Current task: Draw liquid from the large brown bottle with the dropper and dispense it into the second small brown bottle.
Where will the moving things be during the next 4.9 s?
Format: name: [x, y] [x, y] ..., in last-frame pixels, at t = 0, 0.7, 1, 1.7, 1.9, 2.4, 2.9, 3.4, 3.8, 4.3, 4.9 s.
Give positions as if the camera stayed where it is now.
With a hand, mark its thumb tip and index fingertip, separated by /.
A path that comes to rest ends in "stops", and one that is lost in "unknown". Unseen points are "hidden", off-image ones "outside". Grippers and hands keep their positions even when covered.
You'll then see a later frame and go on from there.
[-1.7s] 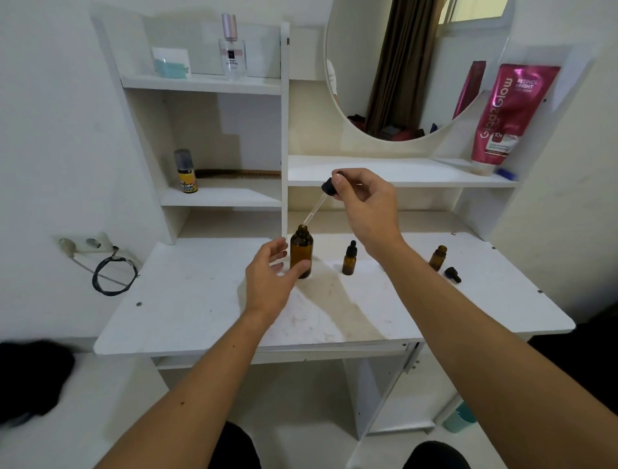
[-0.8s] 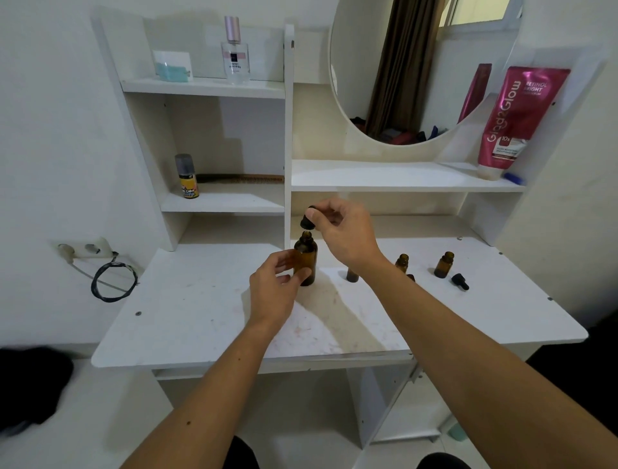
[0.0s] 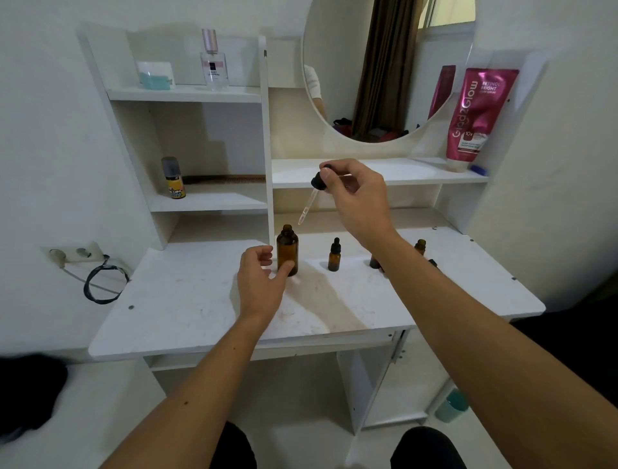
large black-capped glass dropper: [317, 187] [408, 211] [400, 214] [387, 230] [386, 232] [385, 229] [374, 202] [305, 190] [298, 189] [294, 201] [288, 225]
left hand: [291, 260]/[270, 248] [377, 274]/[363, 254] [385, 262]/[370, 242] [377, 257]/[376, 249] [376, 258]/[375, 249] [376, 257]/[374, 249] [363, 271]/[356, 257] [291, 264]/[273, 248] stops
right hand: [324, 173]/[322, 170] [420, 199]/[416, 195] [410, 205]/[408, 201] [393, 222]/[390, 222] [391, 221]/[390, 225] [392, 220]/[388, 218] [381, 189]/[380, 185] [312, 177]/[309, 173] [305, 176]/[303, 171] [299, 191]/[298, 184] [298, 211]/[298, 201]

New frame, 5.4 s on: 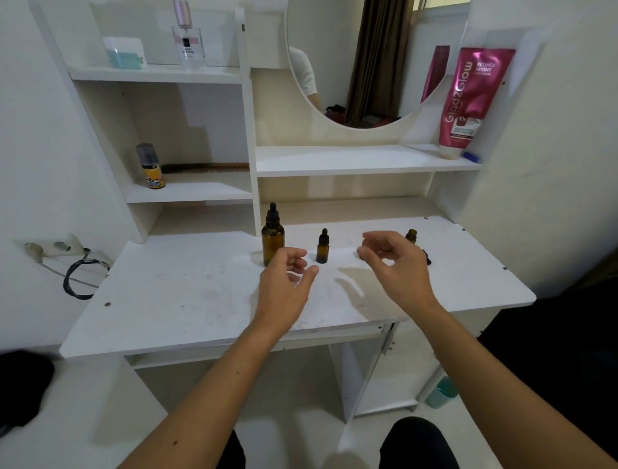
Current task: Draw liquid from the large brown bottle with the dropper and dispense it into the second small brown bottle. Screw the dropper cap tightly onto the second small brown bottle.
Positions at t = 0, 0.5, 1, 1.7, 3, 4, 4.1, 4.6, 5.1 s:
small black dropper cap: [377, 259] [377, 259] [397, 247] [374, 228] [365, 238] stops
left hand: [316, 265]/[305, 252] [361, 258]/[352, 238] [369, 252]/[362, 238] [368, 253]/[366, 243] [366, 253]/[363, 242] [366, 253]/[363, 242] [365, 253]/[363, 243] [362, 251]/[361, 241] [363, 263]/[346, 243]
right hand: [361, 250]/[366, 237] [369, 267]/[385, 256] [404, 253]/[403, 247] [384, 228]/[375, 219] [371, 240]/[368, 230] [369, 240]/[366, 229] [369, 239]/[363, 231] [366, 237]/[368, 232] [366, 230]/[373, 215]

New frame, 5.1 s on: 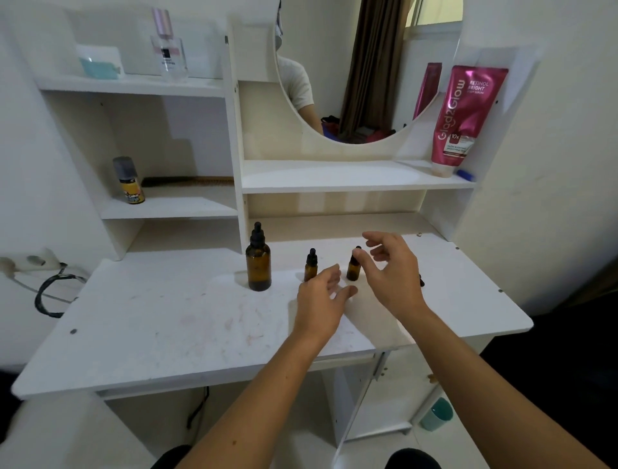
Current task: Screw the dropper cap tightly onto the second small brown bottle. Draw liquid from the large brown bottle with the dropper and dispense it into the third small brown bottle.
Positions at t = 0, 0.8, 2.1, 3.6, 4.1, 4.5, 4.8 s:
large black-capped glass dropper: [258, 236] [259, 238] [303, 204] [417, 236] [410, 239] [423, 223] [417, 216]
left hand: [354, 285]/[336, 263] [266, 278]/[245, 255] [283, 293]/[258, 279] [404, 266]/[402, 257] [400, 266]/[399, 257] [402, 267]/[388, 249] [398, 282]/[383, 260]
right hand: [357, 251]/[364, 235] [256, 229]/[258, 222] [311, 192]/[308, 184] [424, 227]/[426, 228] [418, 230]/[417, 231] [431, 213]/[429, 209] [426, 206]/[427, 199]

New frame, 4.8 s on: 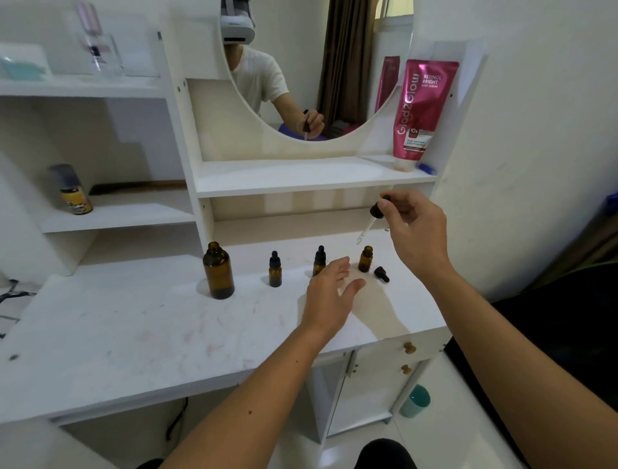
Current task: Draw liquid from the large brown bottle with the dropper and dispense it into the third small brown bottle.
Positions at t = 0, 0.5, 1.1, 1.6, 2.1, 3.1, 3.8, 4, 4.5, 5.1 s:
large black-capped glass dropper: [376, 214] [288, 213] [219, 210] [211, 232] [212, 214] [387, 221] [387, 224] [383, 226] [377, 233] [391, 210]
left hand: [362, 280]/[347, 258] [274, 296]/[261, 284] [229, 283]/[210, 262] [223, 282]/[209, 264] [222, 282]/[208, 263] [351, 294]/[336, 275] [372, 265]/[360, 249] [368, 263]/[362, 253] [367, 264]/[362, 254] [364, 278]/[352, 256]
right hand: [383, 203]/[384, 196] [297, 200]/[297, 192] [224, 196]/[225, 188] [214, 219]/[213, 220] [217, 201]/[218, 193] [397, 209]/[395, 204] [394, 214]/[394, 210] [389, 215]/[390, 215] [381, 223]/[382, 224] [398, 200]/[399, 194]

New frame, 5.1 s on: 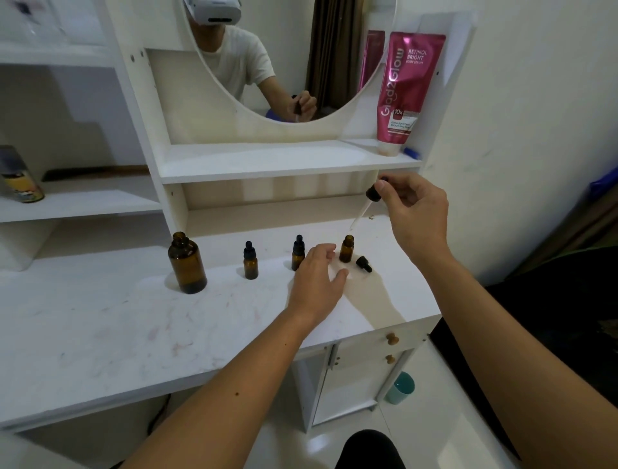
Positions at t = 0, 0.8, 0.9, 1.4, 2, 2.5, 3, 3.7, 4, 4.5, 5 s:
large black-capped glass dropper: [372, 196] [209, 187] [192, 187] [175, 209] [174, 219] [201, 183] [304, 210] [380, 204] [370, 212] [355, 221] [352, 222]
left hand: [345, 268]/[333, 245] [186, 293]/[167, 275] [184, 287]/[159, 268] [193, 277]/[177, 259] [193, 278]/[176, 259] [195, 283]/[163, 260] [252, 294]/[225, 274] [354, 266]/[338, 241] [355, 254]/[345, 239] [348, 252]/[347, 242] [349, 251]/[346, 241]
right hand: [379, 185]/[381, 179] [215, 171]/[216, 163] [199, 171]/[197, 161] [173, 196]/[177, 189] [171, 204]/[175, 200] [204, 165]/[207, 158] [315, 193]/[315, 188] [391, 193]/[390, 188] [378, 202]/[378, 198] [360, 211]/[357, 213] [357, 213]/[354, 209]

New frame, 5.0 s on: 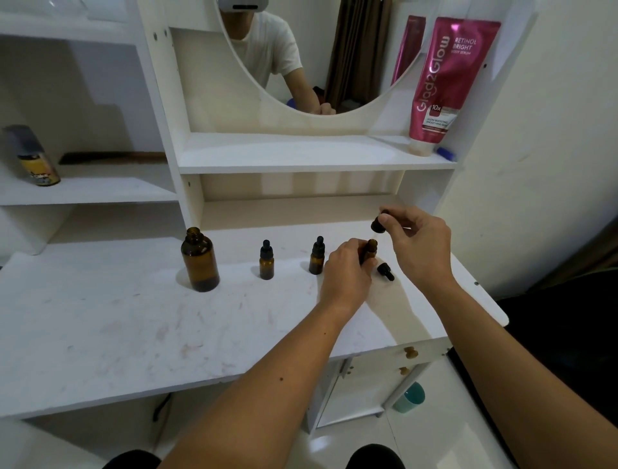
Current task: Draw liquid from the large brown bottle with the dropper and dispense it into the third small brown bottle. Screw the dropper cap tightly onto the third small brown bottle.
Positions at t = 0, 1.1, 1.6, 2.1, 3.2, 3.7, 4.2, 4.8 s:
large black-capped glass dropper: [378, 226] [290, 195] [204, 179] [189, 210] [192, 230] stops
small black dropper cap: [385, 272] [385, 272] [385, 272] [385, 272] [385, 272] [385, 272] [395, 267] [394, 237]
left hand: [371, 256]/[369, 245] [285, 296]/[275, 268] [210, 277]/[183, 262] [209, 271]/[188, 253] [259, 287]/[227, 264] [353, 286]/[341, 260] [374, 264]/[360, 241] [370, 260]/[365, 246]
right hand: [384, 217]/[381, 212] [298, 179]/[297, 167] [207, 163]/[206, 149] [188, 199]/[188, 186] [311, 251]/[317, 236] [385, 279]/[395, 268] [399, 271]/[400, 266] [406, 242]/[398, 229]

